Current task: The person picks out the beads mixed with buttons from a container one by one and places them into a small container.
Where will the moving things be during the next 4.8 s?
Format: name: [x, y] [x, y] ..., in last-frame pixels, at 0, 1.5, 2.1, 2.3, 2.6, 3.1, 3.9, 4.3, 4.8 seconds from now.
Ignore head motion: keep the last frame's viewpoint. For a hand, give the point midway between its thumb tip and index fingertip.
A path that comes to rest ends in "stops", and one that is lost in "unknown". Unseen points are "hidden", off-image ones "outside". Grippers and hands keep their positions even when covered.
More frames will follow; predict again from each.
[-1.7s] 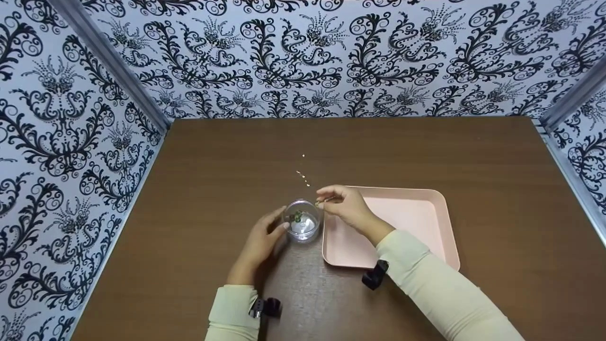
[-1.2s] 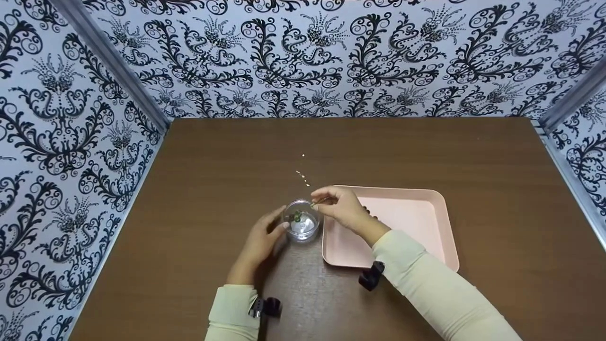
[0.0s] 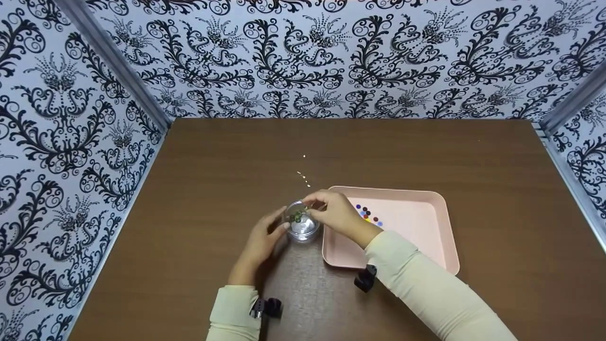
right hand: [307, 210] [300, 217] [297, 218] [296, 216] [294, 214] [297, 213] [308, 207] [314, 206] [323, 201]

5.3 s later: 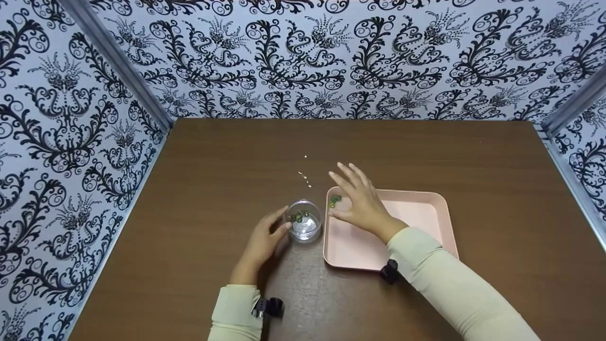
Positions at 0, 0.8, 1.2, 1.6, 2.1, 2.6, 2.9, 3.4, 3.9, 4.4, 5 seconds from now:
right hand: [332, 195] [337, 189] [339, 184] [340, 182] [343, 182] [343, 183] [342, 188] [343, 191] [342, 196] [342, 198] [341, 201]

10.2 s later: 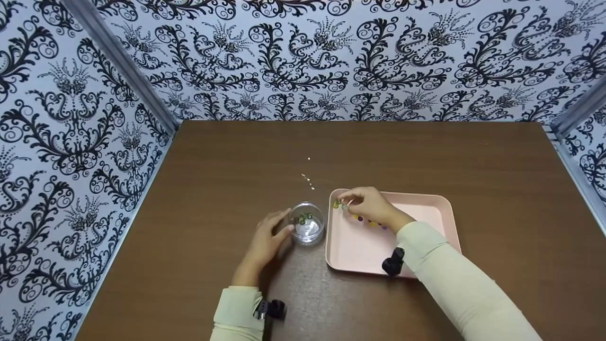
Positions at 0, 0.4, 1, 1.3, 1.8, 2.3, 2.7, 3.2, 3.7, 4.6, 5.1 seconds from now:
green glass bead: [343, 206] [343, 205] [343, 205] [342, 205] [337, 206] [334, 206] [330, 208] [324, 210] [316, 214] [310, 215] [306, 216]
right hand: [346, 207] [346, 206] [345, 206] [344, 207] [339, 208] [335, 208] [331, 208] [325, 212] [317, 216] [311, 217] [308, 218]

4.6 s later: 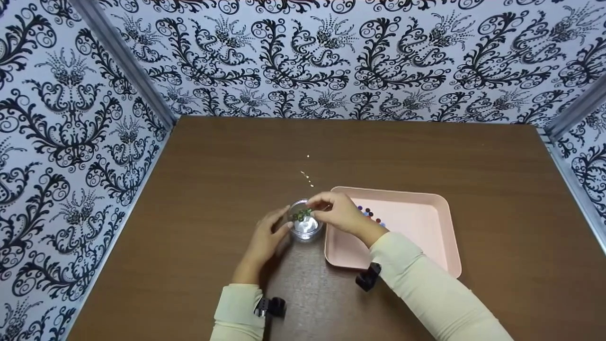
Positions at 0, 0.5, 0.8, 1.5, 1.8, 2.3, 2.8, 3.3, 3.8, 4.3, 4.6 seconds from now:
right hand: [311, 213] [308, 214] [307, 215] [304, 218] [304, 218] [298, 219] [298, 214] [305, 208] [314, 202] [320, 198] [326, 195]

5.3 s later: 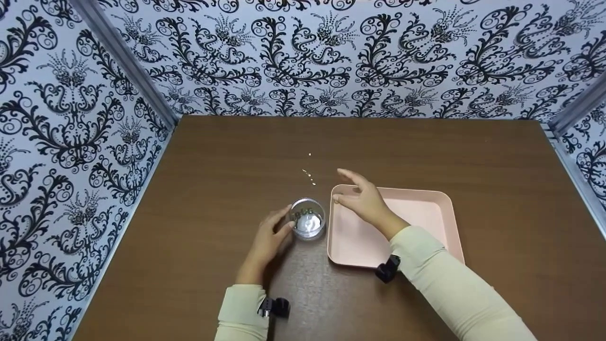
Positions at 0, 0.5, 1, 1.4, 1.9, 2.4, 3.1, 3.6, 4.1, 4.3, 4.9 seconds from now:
right hand: [338, 186] [341, 183] [343, 181] [346, 183] [345, 185] [344, 189] [342, 193] [341, 195] [341, 198] stops

